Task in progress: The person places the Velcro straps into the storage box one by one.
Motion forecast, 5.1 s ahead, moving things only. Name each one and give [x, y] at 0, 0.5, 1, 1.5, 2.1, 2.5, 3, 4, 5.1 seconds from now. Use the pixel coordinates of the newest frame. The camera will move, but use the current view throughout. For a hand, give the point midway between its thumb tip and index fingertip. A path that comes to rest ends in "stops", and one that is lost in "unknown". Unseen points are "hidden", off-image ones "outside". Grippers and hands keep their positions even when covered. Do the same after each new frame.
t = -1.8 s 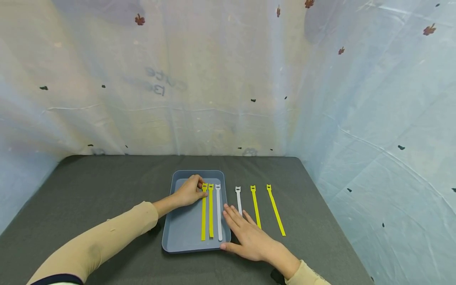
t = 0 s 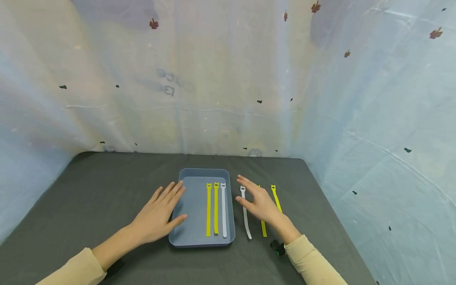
white Velcro strap: [245, 213] [245, 213] [245, 213] [245, 213] [245, 213] [245, 215] [246, 213] [233, 199] [205, 201]
left hand: [183, 203] [175, 220] [176, 225] unknown
right hand: [234, 191] [238, 189] [240, 192] [240, 191] [240, 197] [241, 195] [240, 191] [229, 174] [204, 177]

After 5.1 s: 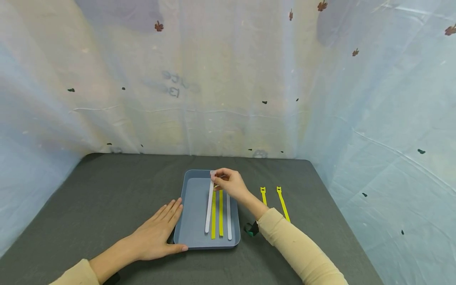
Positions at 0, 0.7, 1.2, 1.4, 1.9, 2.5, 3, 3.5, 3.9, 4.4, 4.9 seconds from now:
right hand: [209, 178] [204, 184] [203, 186] [203, 186] [204, 188] [203, 186] [203, 187] [203, 186] [205, 180] [220, 180] [242, 183]

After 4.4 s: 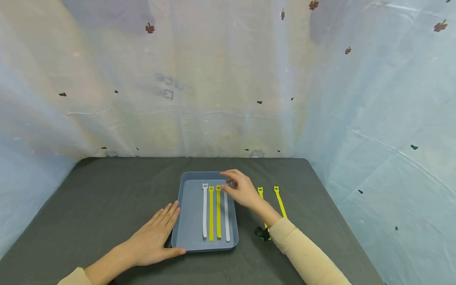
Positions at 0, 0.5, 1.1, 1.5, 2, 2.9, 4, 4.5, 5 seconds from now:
yellow Velcro strap: [261, 196] [261, 196] [261, 196] [261, 196] [260, 215] [264, 216] [262, 219] [259, 218] [251, 216]
right hand: [217, 181] [239, 184] [258, 188] [258, 192] [258, 193] [259, 196] [257, 194] [253, 191] [247, 186]

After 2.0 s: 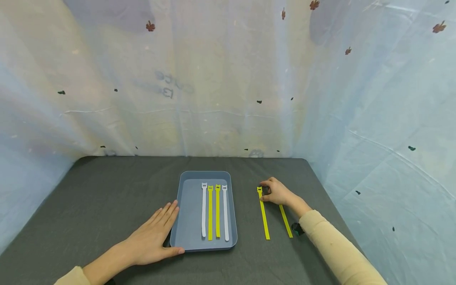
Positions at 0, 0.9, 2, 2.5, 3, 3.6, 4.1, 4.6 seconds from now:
yellow Velcro strap: [264, 213] [267, 214] [267, 217] [265, 216] [260, 214] [246, 205] [234, 200] [215, 199]
right hand: [257, 193] [258, 195] [256, 194] [252, 190] [247, 185] [237, 180] [226, 176] [213, 178]

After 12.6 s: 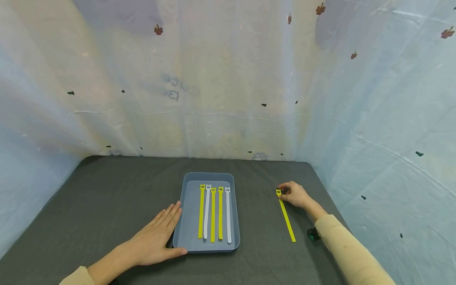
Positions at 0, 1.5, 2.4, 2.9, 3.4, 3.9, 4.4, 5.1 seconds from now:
yellow Velcro strap: [286, 215] [287, 217] [284, 216] [280, 210] [270, 202] [257, 196] [240, 195] [217, 196]
right hand: [276, 194] [278, 196] [279, 191] [275, 185] [265, 177] [252, 171] [237, 169] [215, 170]

